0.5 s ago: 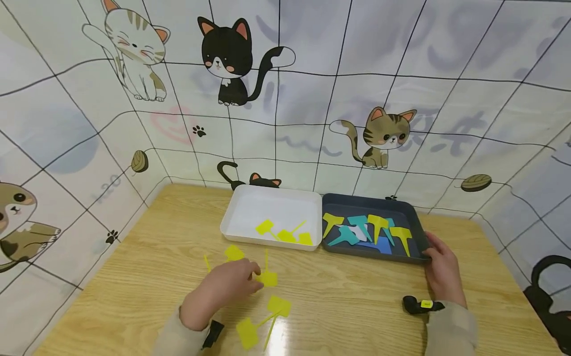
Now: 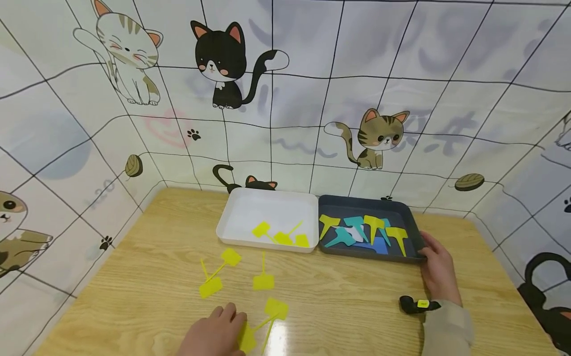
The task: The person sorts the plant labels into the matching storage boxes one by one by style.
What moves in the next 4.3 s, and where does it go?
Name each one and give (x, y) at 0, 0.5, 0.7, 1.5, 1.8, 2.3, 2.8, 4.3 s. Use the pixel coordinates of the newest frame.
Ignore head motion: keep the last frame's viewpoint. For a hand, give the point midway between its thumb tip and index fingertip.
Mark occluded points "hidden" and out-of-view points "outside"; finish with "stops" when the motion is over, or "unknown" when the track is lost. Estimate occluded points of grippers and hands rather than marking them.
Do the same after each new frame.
yellow plant label with thin stem: (248, 335) (252, 334) (253, 334) (252, 335) (256, 344) (255, 331) (267, 279) (244, 223)
left hand: (246, 341) (244, 334) (247, 334) (253, 342) (261, 353) (252, 336) (269, 289) (241, 224)

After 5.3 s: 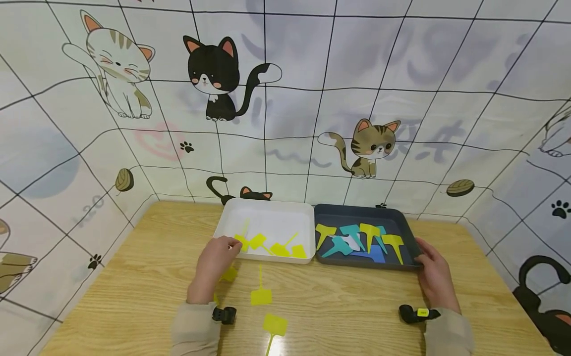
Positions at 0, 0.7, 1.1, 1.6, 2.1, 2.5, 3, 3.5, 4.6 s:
left hand: (244, 247) (247, 248) (247, 251) (249, 245) (278, 315) (281, 328) (277, 324) (278, 321) (271, 324)

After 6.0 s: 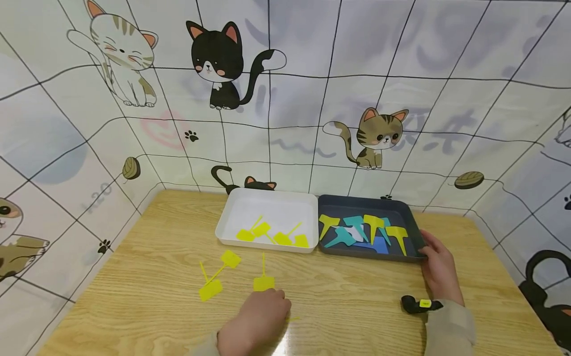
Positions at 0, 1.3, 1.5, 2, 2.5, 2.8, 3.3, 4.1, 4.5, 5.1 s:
yellow plant label with thin stem: hidden (285, 302) (281, 297) (270, 285) (265, 240) (270, 230) (267, 220) (243, 220) (245, 218) (248, 219)
left hand: (286, 317) (282, 304) (279, 296) (271, 271) (258, 230) (259, 210) (251, 208) (236, 217) (239, 218) (238, 222)

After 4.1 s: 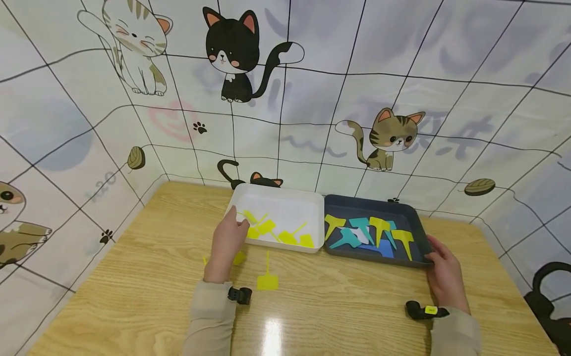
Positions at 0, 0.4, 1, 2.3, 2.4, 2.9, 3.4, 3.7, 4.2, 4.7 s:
yellow plant label with thin stem: (238, 259) (238, 259) (238, 259) (238, 259) (238, 259) (238, 259) (238, 259) (237, 257) (242, 263) (248, 270)
left hand: (242, 213) (246, 214) (244, 218) (246, 222) (245, 219) (229, 224) (234, 251) (238, 255) (242, 260) (250, 261)

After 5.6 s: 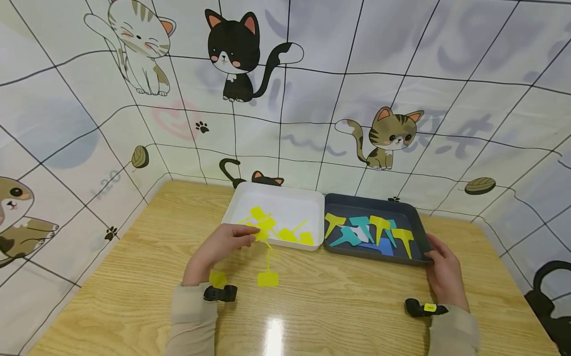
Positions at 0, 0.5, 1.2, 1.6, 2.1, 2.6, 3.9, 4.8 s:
yellow plant label with thin stem: (262, 236) (264, 212) (273, 217) (276, 221) (275, 222) (279, 224) stops
left hand: (260, 235) (267, 221) (282, 230) (285, 234) (283, 236) (282, 238) (270, 250) (272, 256)

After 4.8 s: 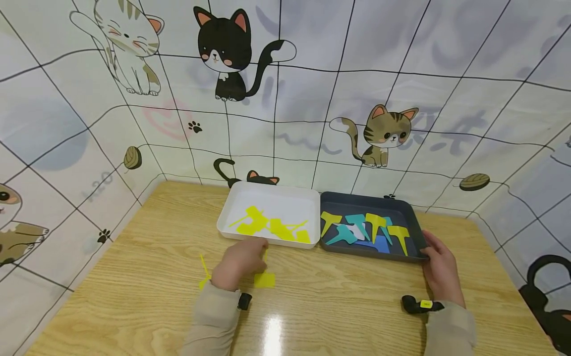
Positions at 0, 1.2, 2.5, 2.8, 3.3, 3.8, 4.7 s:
yellow plant label with thin stem: (264, 279) (254, 294) (272, 295) (286, 280) (284, 230) (275, 219) (270, 214)
left hand: (267, 257) (270, 264) (275, 261) (278, 250) (267, 223) (259, 214) (267, 220)

